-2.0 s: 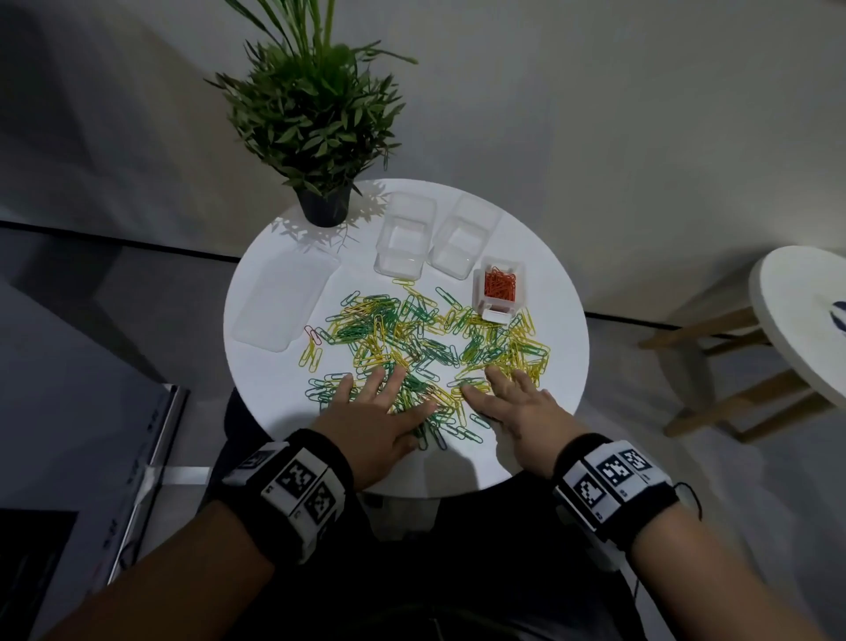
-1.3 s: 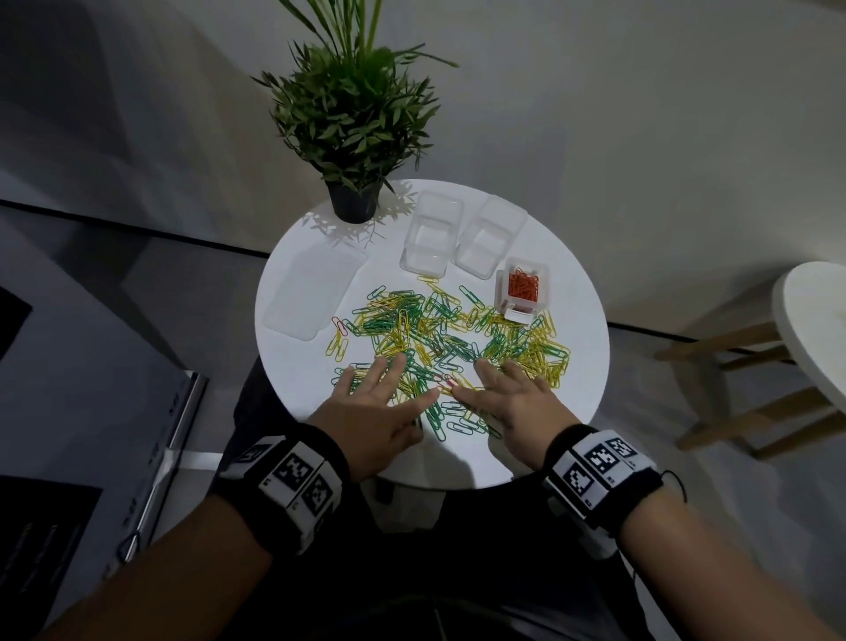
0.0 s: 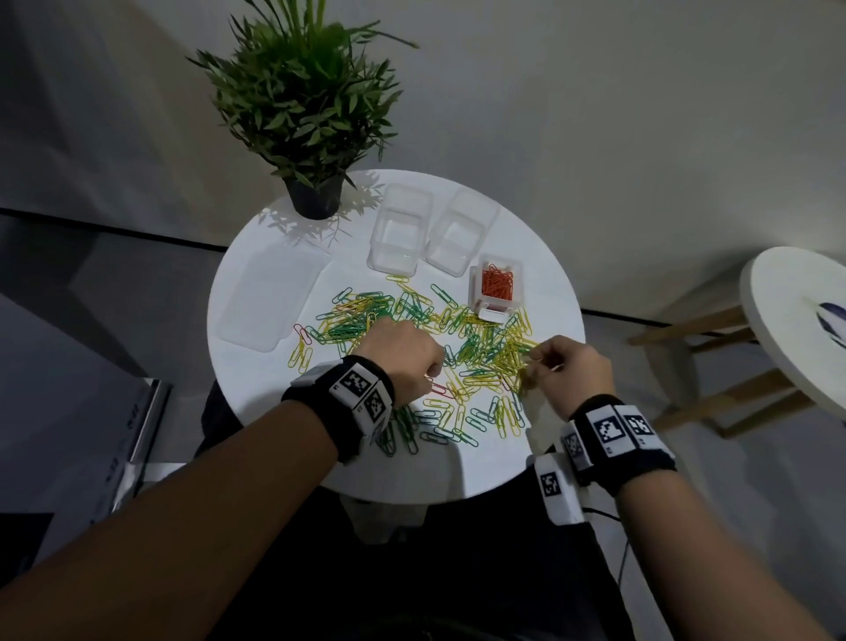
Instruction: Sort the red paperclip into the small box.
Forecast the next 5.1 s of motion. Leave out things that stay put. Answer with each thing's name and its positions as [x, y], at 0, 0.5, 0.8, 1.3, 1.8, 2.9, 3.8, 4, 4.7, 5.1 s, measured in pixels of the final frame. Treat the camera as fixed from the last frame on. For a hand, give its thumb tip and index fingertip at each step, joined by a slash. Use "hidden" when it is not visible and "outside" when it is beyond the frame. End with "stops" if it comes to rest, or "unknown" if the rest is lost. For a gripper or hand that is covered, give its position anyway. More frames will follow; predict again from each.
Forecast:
red paperclip: [440, 390] [454, 384] [442, 360] [431, 349] [414, 346] [517, 262] hidden hidden hidden hidden
pile of green and yellow paperclips: [423, 359] [423, 359] [423, 359] [423, 359] [423, 359] [423, 359] [423, 359] [426, 362] [405, 363] [402, 368]
left hand: [433, 374]/[432, 374] [431, 374]/[429, 380] [424, 364]/[426, 366] [413, 364]/[421, 365] [405, 340]/[425, 342] [495, 271]/[518, 261] [484, 276]/[495, 280] [421, 298]/[429, 304] [381, 390]/[398, 371] [359, 376]/[363, 342]
right hand: [533, 367]/[531, 363] [540, 375]/[531, 361] [517, 374]/[511, 375] [507, 377]/[505, 381] [521, 364]/[501, 361] [532, 281]/[520, 257] [511, 351]/[498, 319] [459, 385]/[456, 339] [444, 369]/[397, 307] [387, 357]/[349, 299]

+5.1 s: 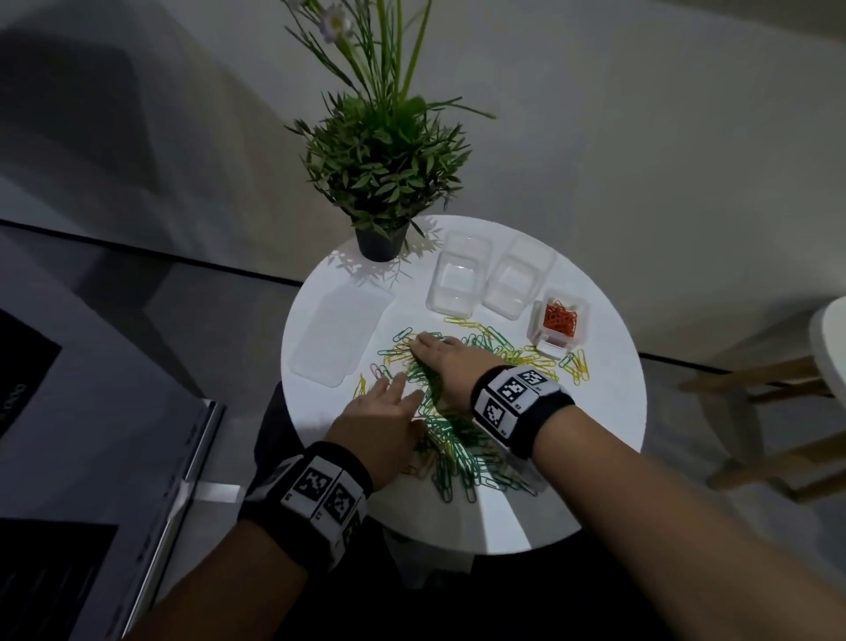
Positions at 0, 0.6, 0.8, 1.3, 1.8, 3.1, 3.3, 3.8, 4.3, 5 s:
left hand: [419, 416]/[422, 381] [375, 364]/[395, 360] [384, 365]/[393, 363] [394, 374]/[394, 371] [394, 377]/[392, 369] [390, 364]/[396, 375] [392, 345]/[399, 354] [418, 341]/[412, 339] [409, 350]/[406, 347] [393, 330]/[404, 345]
right hand: [445, 397]/[409, 338] [430, 350]/[424, 351] [426, 356]/[420, 359] [455, 348]/[452, 354] [458, 345]/[431, 342] [418, 349]/[420, 351] [431, 352]/[432, 353] [487, 381]/[481, 365] [476, 368]/[480, 373] [469, 371]/[451, 375]

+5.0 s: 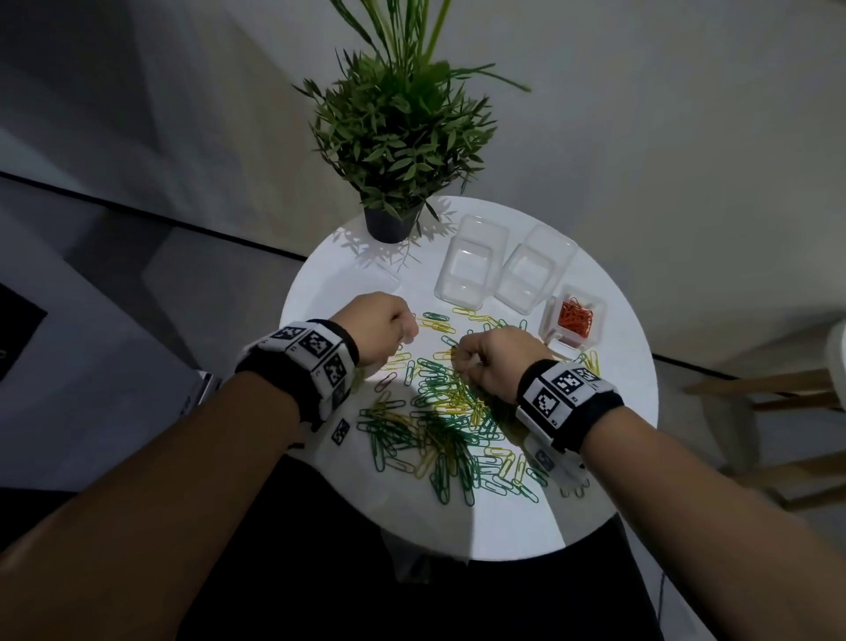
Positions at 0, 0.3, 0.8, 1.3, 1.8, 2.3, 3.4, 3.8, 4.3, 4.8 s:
pile of green and yellow paperclips: [457, 414] [457, 414] [457, 414] [457, 414] [457, 414] [457, 414] [457, 414] [466, 394] [477, 388] [477, 387]
left hand: [398, 318]/[409, 335] [371, 348]/[386, 364] [387, 382]/[384, 380] [407, 349]/[403, 371] [402, 334]/[395, 351] [489, 324]/[497, 334] [519, 350]/[531, 357] [453, 411]/[472, 388] [445, 444]/[459, 430] [342, 422]/[360, 414]
right hand: [476, 367]/[457, 369] [483, 362]/[479, 370] [522, 361]/[524, 364] [515, 357]/[509, 355] [464, 368]/[468, 370] [575, 325]/[592, 328] [592, 369]/[581, 370] [532, 420]/[511, 397] [517, 437]/[487, 416] [477, 469]/[447, 412]

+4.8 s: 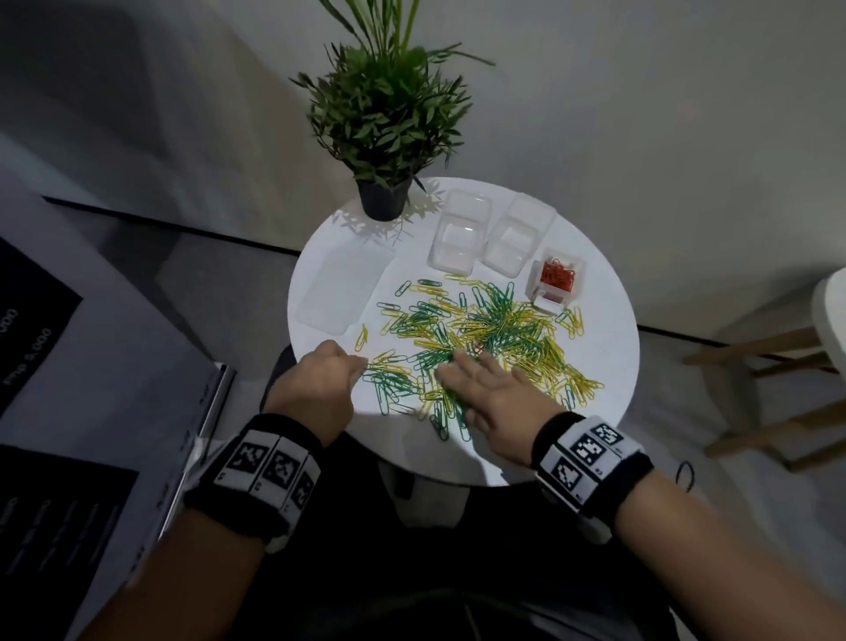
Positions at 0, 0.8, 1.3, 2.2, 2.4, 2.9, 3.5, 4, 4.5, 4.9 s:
left hand: [348, 370]/[364, 366] [370, 429]/[406, 386] [377, 387]/[365, 381] [433, 365]/[457, 333] [445, 367]/[477, 336] [448, 354]/[470, 340] [467, 330]/[464, 332] [437, 336]/[434, 346] [418, 315]/[420, 319] [472, 338]/[470, 339]
right hand: [472, 409]/[442, 362] [456, 383]/[448, 335] [559, 380]/[569, 336] [510, 363]/[493, 339] [503, 369]/[477, 342] [494, 342]/[474, 333] [512, 342]/[505, 341] [478, 343]/[471, 343] [481, 355]/[475, 339] [518, 337]/[520, 342]

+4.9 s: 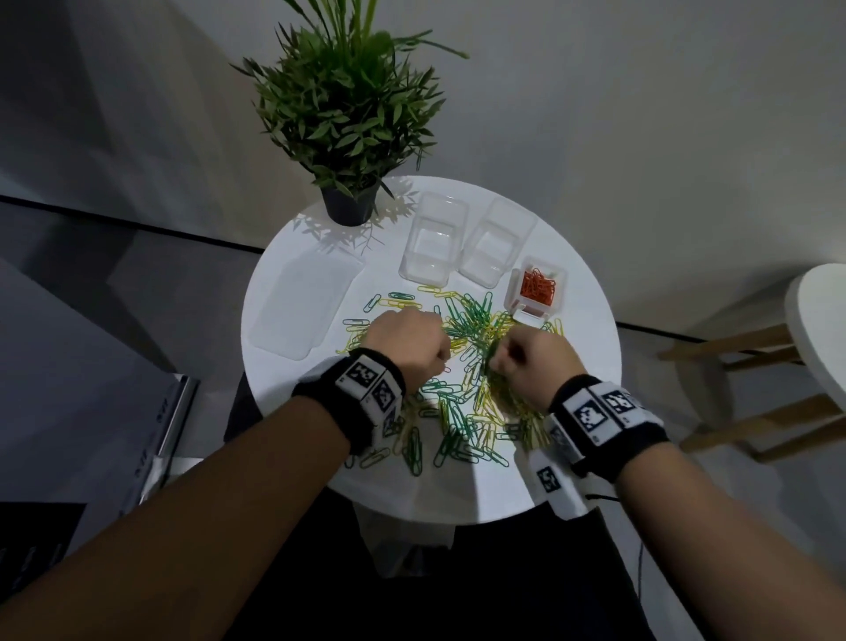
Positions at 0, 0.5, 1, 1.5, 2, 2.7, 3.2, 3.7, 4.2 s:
left hand: [448, 359]/[446, 358] [459, 354]/[458, 357] [498, 338]/[475, 344] [499, 357]/[486, 361] [456, 353]/[454, 355] [472, 336]/[476, 342] [473, 348]/[455, 351] [468, 326]/[464, 336] [448, 313]/[453, 320]
right hand: [497, 357]/[499, 364] [513, 367]/[511, 366] [508, 333]/[508, 334] [575, 314]/[569, 315] [501, 380]/[532, 362] [534, 383]/[543, 374] [515, 357]/[497, 352] [529, 345]/[521, 333] [520, 354]/[505, 340]

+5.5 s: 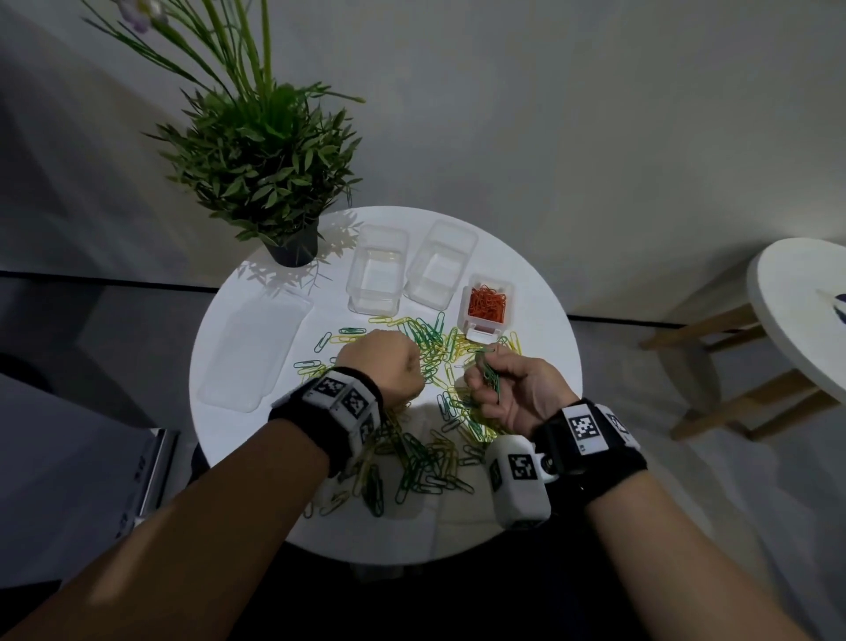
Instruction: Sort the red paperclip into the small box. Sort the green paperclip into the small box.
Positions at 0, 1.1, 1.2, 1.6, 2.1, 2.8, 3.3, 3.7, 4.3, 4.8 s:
bunch of green paperclips: [488, 373] [481, 375] [479, 374] [502, 373] [535, 366] [431, 265] [430, 290] [430, 290] [430, 290] hidden
green paperclip: hidden hidden hidden hidden hidden [405, 273] [419, 269] [429, 266] hidden hidden
left hand: [414, 375]/[410, 380] [410, 363]/[434, 342] [408, 366]/[438, 339] [419, 360]/[444, 372] [445, 384]/[442, 388] [396, 283]/[399, 293] [431, 256]/[419, 264] [424, 233]/[435, 233] [420, 288]/[424, 284] [408, 283]/[421, 288]
right hand: [480, 364]/[490, 365] [476, 357]/[459, 356] [476, 354]/[453, 352] [504, 366]/[480, 341] [528, 350]/[521, 332] [447, 241]/[431, 230] [444, 295]/[449, 283] [477, 303]/[473, 298] [436, 274]/[422, 274] [434, 291]/[426, 284]

